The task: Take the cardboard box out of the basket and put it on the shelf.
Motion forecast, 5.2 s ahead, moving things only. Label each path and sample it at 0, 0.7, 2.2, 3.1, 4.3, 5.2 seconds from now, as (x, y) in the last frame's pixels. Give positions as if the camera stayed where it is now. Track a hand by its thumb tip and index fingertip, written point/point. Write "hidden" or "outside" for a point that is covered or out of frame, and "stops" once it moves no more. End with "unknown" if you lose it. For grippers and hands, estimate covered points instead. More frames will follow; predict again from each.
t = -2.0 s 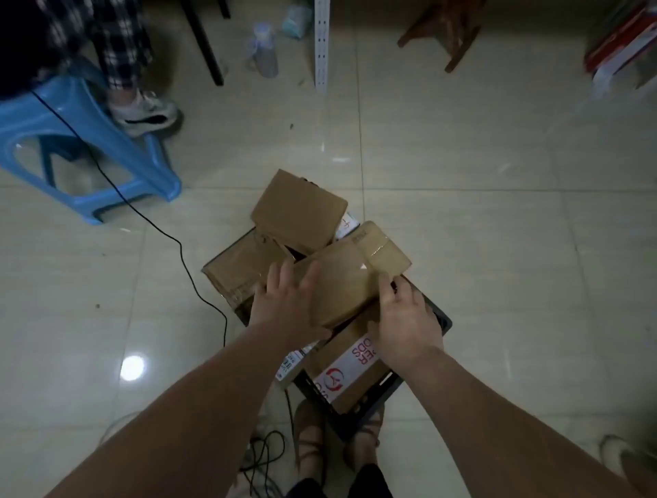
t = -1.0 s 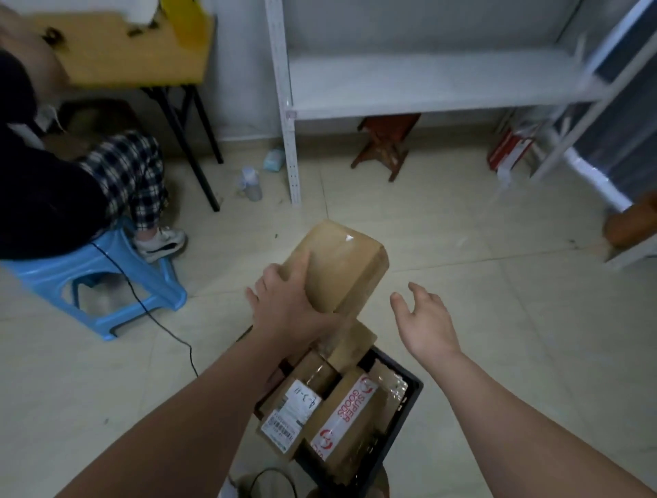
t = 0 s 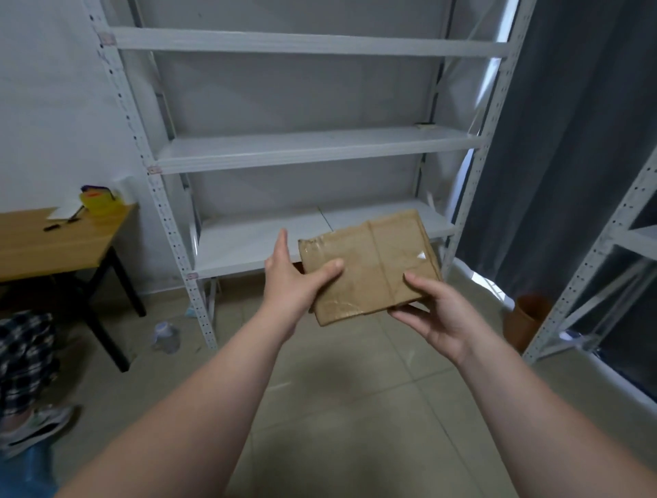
small cardboard box with label marked 4-1-6: (370, 267) (401, 208) (314, 112) (239, 200) (213, 236) (212, 235)
left hand: (344, 261)/(285, 227) (378, 227)/(367, 176) (295, 116)/(301, 122) (223, 204)/(218, 203) (201, 237)/(204, 228) (202, 233)/(204, 214)
right hand: (399, 278)/(397, 273) (458, 190)/(421, 217) (329, 112)/(328, 113) (243, 199)/(243, 182) (220, 240)/(215, 224) (227, 225)/(222, 212)

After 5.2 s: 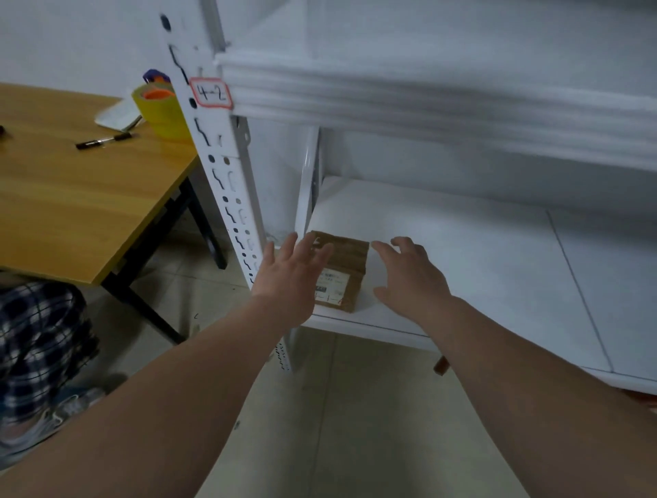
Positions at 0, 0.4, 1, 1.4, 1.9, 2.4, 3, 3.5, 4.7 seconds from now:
left hand: (309, 285)/(327, 233) (377, 304)/(393, 229) outside unknown
right hand: (375, 285)/(374, 236) (463, 309)/(472, 243) outside unknown

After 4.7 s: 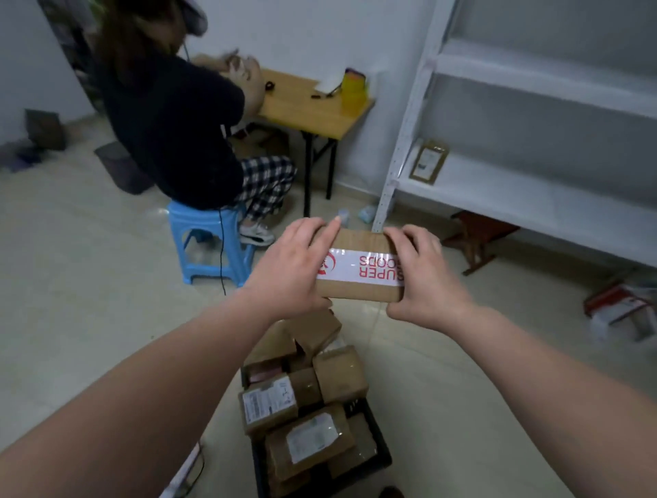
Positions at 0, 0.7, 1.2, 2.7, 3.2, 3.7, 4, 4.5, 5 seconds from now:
cardboard box with Super Goods tape, marked 4-3-9: (359, 266) (545, 170) outside outside outside outside outside outside outside
left hand: (335, 302)/(334, 215) (527, 153)/(506, 154) outside outside outside outside outside outside outside
right hand: (387, 305)/(385, 228) (641, 141)/outside outside outside outside outside outside outside outside

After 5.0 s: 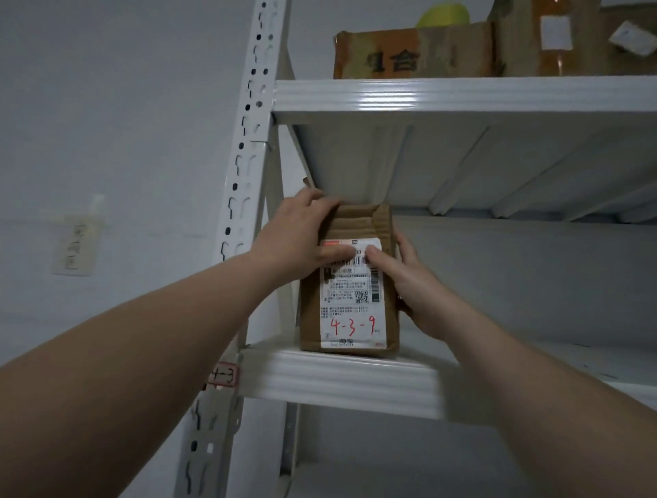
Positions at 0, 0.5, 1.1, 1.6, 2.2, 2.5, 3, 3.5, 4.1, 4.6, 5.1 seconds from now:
cardboard box with Super Goods tape, marked 4-3-9: (349, 280) (336, 288) (334, 287) (334, 286) (334, 286) (334, 286) (334, 286) (334, 286) (334, 286) (334, 286) hidden
left hand: (355, 250)/(340, 195) (346, 243)/(345, 213) (344, 243)/(338, 225) (342, 243)/(338, 216) (344, 245)/(340, 193) (359, 242)/(363, 182) (504, 265)/(503, 176) outside unknown
right hand: (365, 248)/(381, 226) (338, 294)/(359, 255) (341, 287)/(362, 260) (346, 277)/(374, 268) (363, 260)/(394, 234) (396, 259)/(409, 213) (573, 265)/(583, 186) outside unknown

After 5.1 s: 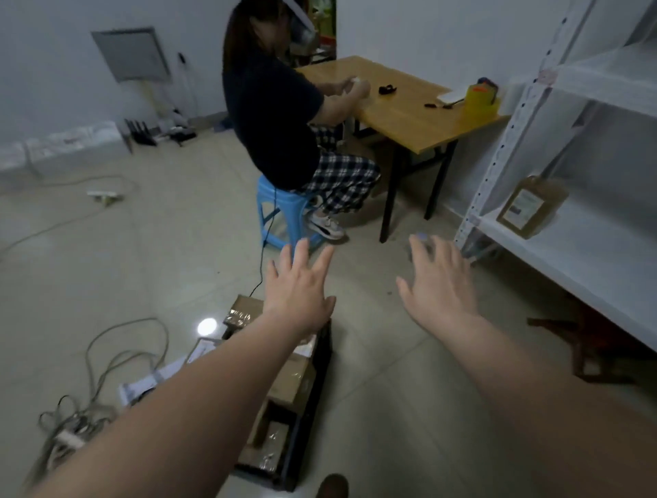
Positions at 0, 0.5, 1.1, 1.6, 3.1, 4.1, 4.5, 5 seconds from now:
cardboard box with label marked 4-3-37: hidden (285, 315) (285, 315) (285, 315) (271, 291) (369, 241) (406, 265) outside
left hand: (337, 290)/(329, 237) (202, 348)/(187, 294) (146, 359)/(147, 309) (180, 335)/(182, 294) (241, 287)/(259, 248) (286, 206)/(301, 235) (315, 171)/(347, 239) unknown
right hand: (397, 274)/(414, 233) (279, 321)/(290, 277) (213, 360)/(232, 332) (246, 329)/(267, 307) (262, 285)/(279, 272) (341, 212)/(356, 233) (432, 211)/(361, 255) unknown

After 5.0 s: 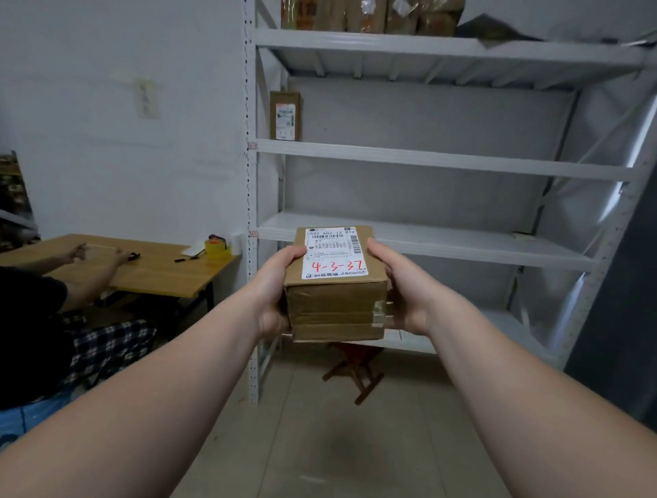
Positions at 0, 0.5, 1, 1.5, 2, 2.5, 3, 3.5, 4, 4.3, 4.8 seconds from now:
cardboard box with label marked 4-3-37: (337, 283) (376, 192) (374, 146) (355, 133) (348, 122) (327, 123) (321, 125) (317, 125) stops
left hand: (310, 247)/(326, 270) (359, 159)/(371, 180) (366, 118)/(373, 134) (352, 117)/(345, 119) (316, 121)/(306, 109) (302, 108)/(297, 91) (305, 104)/(296, 85) (302, 102)/(296, 87) (303, 104)/(297, 87) (303, 106)/(296, 86) (305, 106)/(301, 97)
right hand: (363, 239)/(344, 269) (394, 157)/(382, 174) (384, 132)/(404, 116) (357, 124)/(375, 105) (348, 118)/(370, 95) (327, 119)/(347, 97) (324, 122)/(338, 110) (326, 126)/(325, 123) (328, 124)/(327, 125) (328, 122)/(327, 124) (329, 115)/(337, 107)

